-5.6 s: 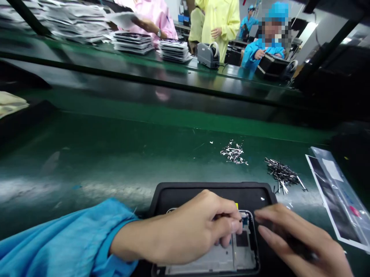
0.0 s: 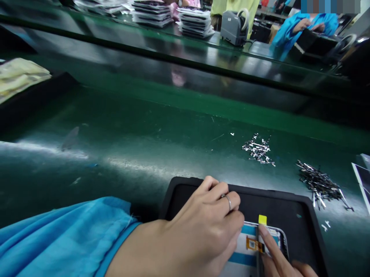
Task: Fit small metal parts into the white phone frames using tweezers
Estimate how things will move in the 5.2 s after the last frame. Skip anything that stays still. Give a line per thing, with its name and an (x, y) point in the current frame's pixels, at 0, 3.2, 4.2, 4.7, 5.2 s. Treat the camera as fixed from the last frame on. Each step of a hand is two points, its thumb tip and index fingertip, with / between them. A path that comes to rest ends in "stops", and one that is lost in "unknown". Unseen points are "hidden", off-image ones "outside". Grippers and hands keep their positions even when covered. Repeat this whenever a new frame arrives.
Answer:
black tweezers: hidden (325, 206) (334, 190) outside outside
thin metal strip: hidden hidden hidden (363, 227) (369, 242)
left hand: (239, 224)/(232, 232) (271, 203)/(271, 185) (298, 186)/(294, 192) (359, 222)/outside outside

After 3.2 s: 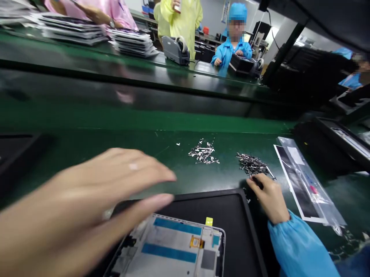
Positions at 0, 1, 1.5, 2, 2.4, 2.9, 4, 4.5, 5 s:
black tweezers: (257, 182) (259, 168) (271, 198) (266, 211) (254, 228) (250, 212) outside (322, 264) (328, 250)
thin metal strip: hidden hidden (253, 189) (239, 198) (222, 214) (207, 226) (242, 222) hidden hidden
left hand: (167, 197)/(175, 181) (230, 174)/(230, 180) (251, 186)/(261, 185) (242, 204)/(244, 208) (218, 216)/(219, 230) (224, 238)/(209, 239) (248, 238)/(238, 243) unknown
right hand: (247, 178)/(250, 181) (248, 165)/(251, 171) (250, 191)/(251, 200) (238, 209)/(237, 225) (225, 217)/(224, 233) (225, 209)/(226, 220) (286, 272)/(274, 266) unknown

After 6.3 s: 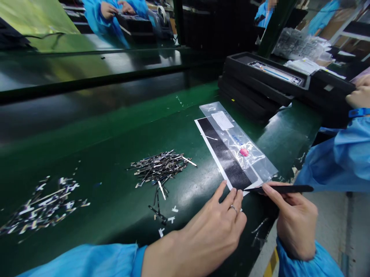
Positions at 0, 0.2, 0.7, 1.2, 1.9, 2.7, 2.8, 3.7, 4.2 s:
black tweezers: (280, 189) (280, 189) (279, 187) (292, 208) (261, 212) (264, 216) (265, 216) (266, 220) (264, 216)
thin metal strip: hidden hidden hidden (224, 213) (206, 237) (209, 243) stops
left hand: (233, 231)/(239, 213) (232, 232)/(239, 216) (233, 235)/(238, 216) (222, 215)/(225, 226) (203, 246)/(217, 237) (205, 257)/(218, 243) (205, 256)/(218, 243) (203, 256)/(217, 244) (208, 258)/(220, 247)
right hand: (265, 187)/(266, 185) (263, 186)/(265, 184) (264, 186)/(266, 183) (279, 203)/(277, 201) (245, 218)/(245, 212) (245, 223)/(248, 213) (247, 224)/(249, 215) (251, 225)/(251, 220) (249, 228)/(252, 213)

